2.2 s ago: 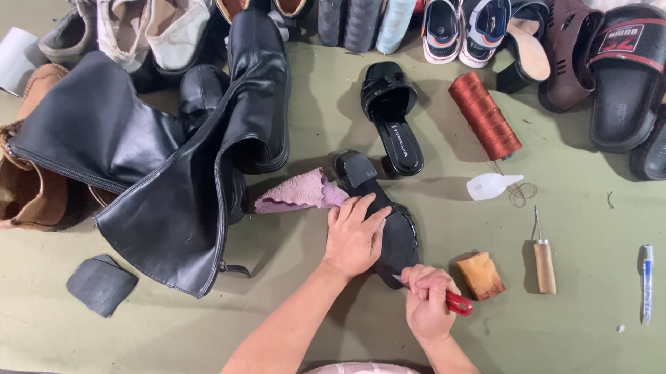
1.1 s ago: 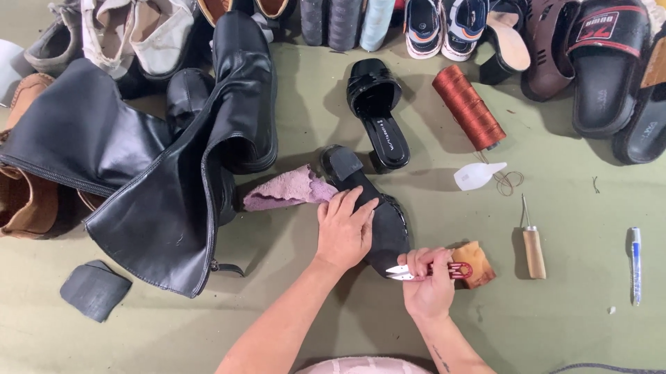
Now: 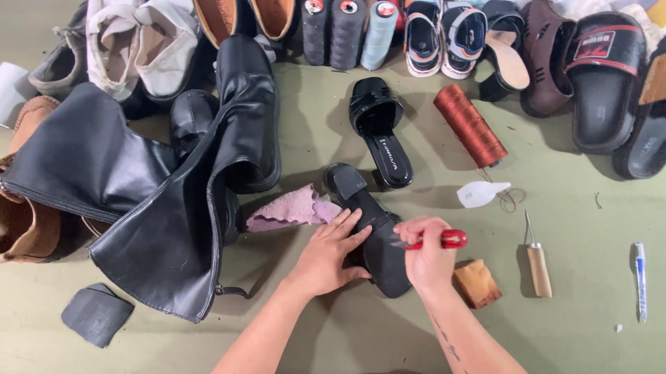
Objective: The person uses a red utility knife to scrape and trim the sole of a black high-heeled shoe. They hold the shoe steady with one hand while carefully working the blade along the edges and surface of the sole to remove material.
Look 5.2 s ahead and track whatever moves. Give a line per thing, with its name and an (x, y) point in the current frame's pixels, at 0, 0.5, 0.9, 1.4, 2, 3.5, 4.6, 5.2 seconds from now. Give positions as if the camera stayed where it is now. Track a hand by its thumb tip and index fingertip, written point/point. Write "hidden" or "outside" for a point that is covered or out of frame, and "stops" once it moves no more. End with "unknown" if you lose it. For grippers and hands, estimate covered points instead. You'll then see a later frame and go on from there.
red-handled cutting snips: (429, 240) (415, 228) (414, 233) (423, 281) (431, 301) (423, 277) (414, 230) (414, 266)
right hand: (444, 223)/(414, 238) (433, 211)/(404, 225) (420, 215)/(396, 233) (428, 266)/(405, 281) (434, 284)/(422, 310) (425, 259)/(409, 280) (432, 204)/(409, 228) (418, 251)/(398, 265)

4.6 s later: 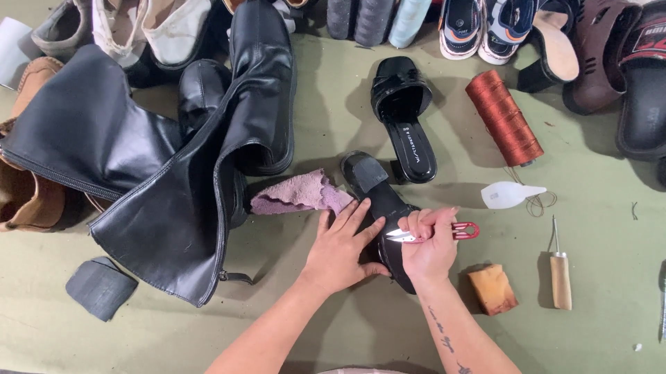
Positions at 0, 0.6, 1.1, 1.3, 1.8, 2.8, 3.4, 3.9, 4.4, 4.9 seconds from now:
black high-heeled sandal: (386, 213) (392, 219) (392, 220) (393, 220) (392, 220) (392, 222) (400, 234) stops
red-handled cutting snips: (433, 233) (431, 273) (435, 279) (437, 275) (439, 273) (453, 252) (462, 289) stops
left hand: (388, 276)/(383, 221) (388, 278)/(383, 222) (388, 278)/(382, 223) (390, 278)/(382, 223) (390, 279)/(379, 221) (394, 278)/(382, 221) (393, 280)/(372, 220) (357, 290)/(364, 263) (379, 315)/(382, 278) (385, 310)/(393, 286)
right hand: (456, 207)/(428, 231) (437, 258)/(413, 270) (446, 260)/(424, 280) (453, 253)/(427, 276) (455, 247)/(431, 272) (462, 230)/(437, 250) (473, 259)/(456, 283) (473, 260)/(455, 278) stops

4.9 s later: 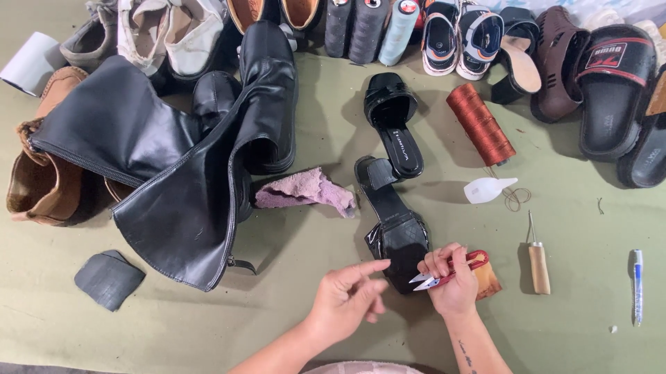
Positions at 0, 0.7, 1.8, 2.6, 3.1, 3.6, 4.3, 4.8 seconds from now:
black high-heeled sandal: (391, 220) (391, 220) (367, 221) (365, 222) (362, 219) (366, 224) stops
red-handled cutting snips: (448, 271) (484, 274) (427, 242) (410, 272) (389, 238) (406, 297) (386, 252) (401, 302)
left hand: (382, 285)/(389, 266) (332, 245)/(341, 229) (378, 289)/(338, 225) (374, 293)/(332, 226) (355, 293)/(334, 252) (354, 294)/(334, 253) (367, 312)/(354, 272) (367, 312)/(356, 275)
right hand: (462, 244)/(444, 261) (480, 246)/(464, 246) (428, 227)/(414, 228) (411, 256)/(396, 280) (383, 221)/(372, 240) (399, 285)/(386, 299) (376, 234)/(372, 257) (393, 294)/(381, 303)

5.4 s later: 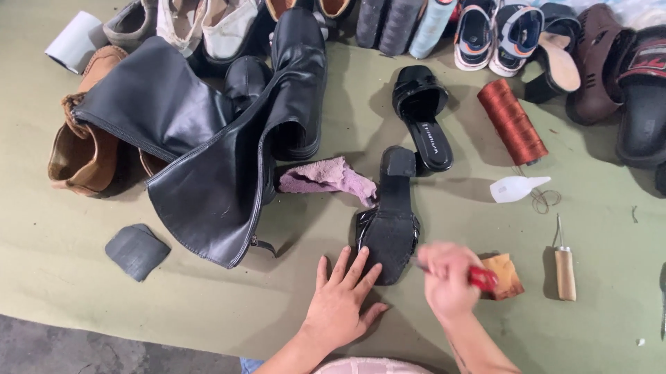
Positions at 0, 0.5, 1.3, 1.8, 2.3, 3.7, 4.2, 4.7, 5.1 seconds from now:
red-handled cutting snips: (457, 272) (419, 262) (443, 234) (431, 266) (453, 269) (453, 266) (453, 230) (444, 236) (443, 272)
left hand: (385, 306)/(378, 266) (385, 304)/(382, 271) (381, 298)/(377, 272) (395, 289)/(375, 241) (394, 292)/(363, 231) (396, 285)/(368, 229) (396, 289)/(374, 233) (390, 293)/(375, 234) (397, 294)/(375, 228)
right hand: (457, 252)/(444, 278) (407, 244)/(402, 264) (440, 211)/(429, 237) (419, 250)/(411, 267) (471, 243)/(453, 270) (471, 241)/(446, 255) (457, 208)/(436, 221) (448, 214)/(430, 238) (448, 256)/(427, 274)

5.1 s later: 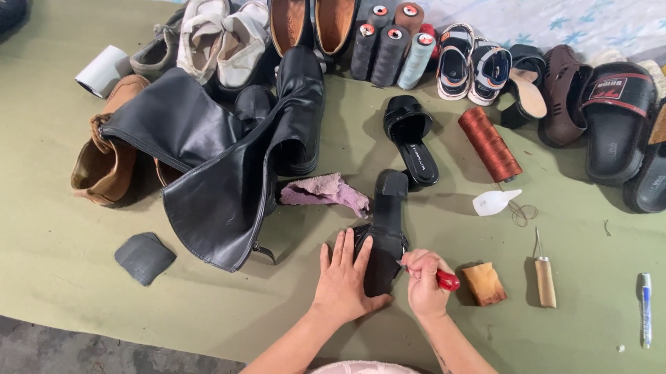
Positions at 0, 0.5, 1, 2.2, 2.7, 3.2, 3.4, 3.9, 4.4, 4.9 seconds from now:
red-handled cutting snips: (430, 273) (418, 241) (423, 269) (413, 287) (406, 253) (409, 280) (417, 296) (407, 260) (401, 274) (419, 297)
left hand: (390, 299)/(368, 237) (382, 302)/(365, 238) (383, 289)/(370, 239) (367, 302)/(347, 248) (379, 301)/(358, 256) stops
right hand: (433, 258)/(415, 276) (419, 223)/(405, 244) (423, 256)/(406, 273) (411, 276)/(397, 291) (404, 236)/(391, 256) (397, 264)/(394, 285) (414, 283)/(402, 300) (401, 241)/(392, 264) (394, 261)/(385, 280) (417, 280)/(408, 305)

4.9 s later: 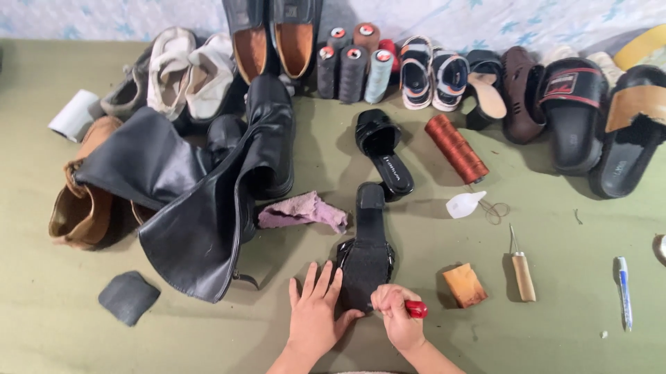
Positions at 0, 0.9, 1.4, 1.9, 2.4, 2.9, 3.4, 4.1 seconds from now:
black high-heeled sandal: (367, 246) (367, 242) (368, 243) (365, 235) stops
red-handled cutting snips: (400, 306) (373, 277) (394, 312) (381, 267) (364, 262) (376, 288) (391, 298) (369, 270)
left hand: (361, 311)/(339, 271) (357, 306)/(339, 273) (358, 308)/(338, 274) (347, 299)/(333, 272) stops
right hand: (395, 291)/(390, 316) (361, 261)/(361, 283) (388, 303)/(381, 320) (371, 250)/(368, 273) (357, 249)/(349, 267) (367, 278)/(360, 294) (389, 280)/(381, 305) (363, 254)/(355, 275)

